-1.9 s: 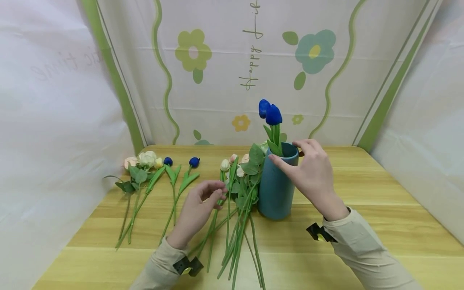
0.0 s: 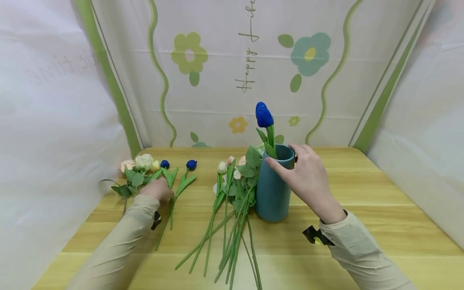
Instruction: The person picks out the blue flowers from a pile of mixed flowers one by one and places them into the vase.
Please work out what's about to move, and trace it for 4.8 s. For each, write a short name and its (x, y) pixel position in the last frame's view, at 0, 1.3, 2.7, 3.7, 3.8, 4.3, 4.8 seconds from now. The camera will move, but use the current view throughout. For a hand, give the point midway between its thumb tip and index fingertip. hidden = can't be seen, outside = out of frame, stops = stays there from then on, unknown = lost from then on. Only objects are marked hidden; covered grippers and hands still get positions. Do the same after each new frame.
blue tulip: (170, 184) (173, 174) (194, 163) (207, 169) (207, 169) (207, 171) (210, 173)
left hand: (167, 198) (171, 189) (214, 190) (225, 199) (225, 200) stops
right hand: (279, 153) (280, 152) (239, 189) (227, 211) stops

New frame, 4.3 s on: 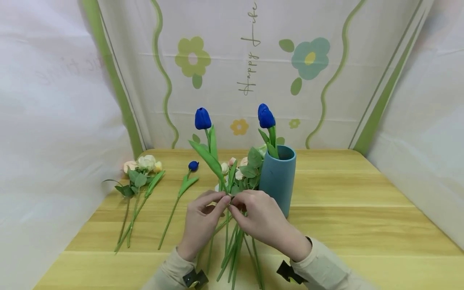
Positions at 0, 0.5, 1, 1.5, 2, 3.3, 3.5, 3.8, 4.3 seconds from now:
blue tulip: (215, 166) (217, 167) (211, 157) (204, 144) (199, 145) (211, 137) (219, 126) (222, 131) (237, 127)
right hand: (230, 211) (233, 210) (239, 194) (246, 168) (252, 157) (259, 150) (262, 147) (265, 148) (269, 150)

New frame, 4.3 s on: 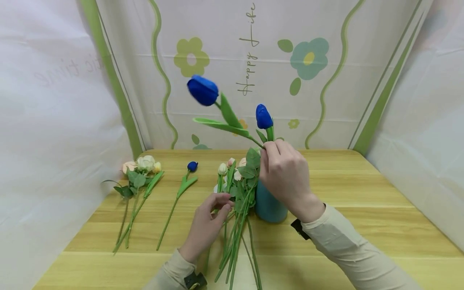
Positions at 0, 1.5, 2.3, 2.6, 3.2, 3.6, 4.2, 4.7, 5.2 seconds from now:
blue tulip: (234, 127) (272, 145) stops
blue tulip: (178, 196) (178, 196) (178, 196) (178, 196) (178, 196) (178, 196) (179, 195) (178, 192) (179, 169)
left hand: (231, 203) (233, 207) (172, 198) (169, 203) (170, 208) (169, 206) (169, 206) (171, 205) (181, 186)
right hand: (267, 150) (281, 157) (281, 158) (281, 158) (280, 159) (280, 159) (280, 159) (279, 158) (278, 153)

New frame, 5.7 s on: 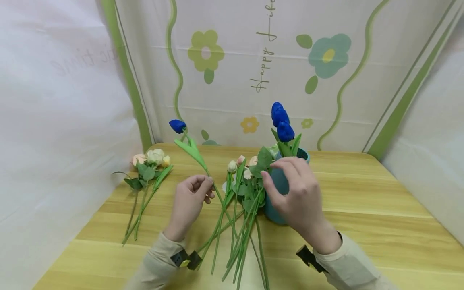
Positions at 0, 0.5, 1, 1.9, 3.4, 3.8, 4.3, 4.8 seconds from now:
blue tulip: (203, 164) (212, 169) (214, 171) (210, 174) (207, 155) (221, 147) (250, 131) (284, 109)
left hand: (212, 182) (225, 191) (229, 194) (234, 200) (241, 207) stops
right hand: (268, 172) (240, 204) (238, 212) (236, 207) (261, 153) (274, 154) (287, 154) (295, 152)

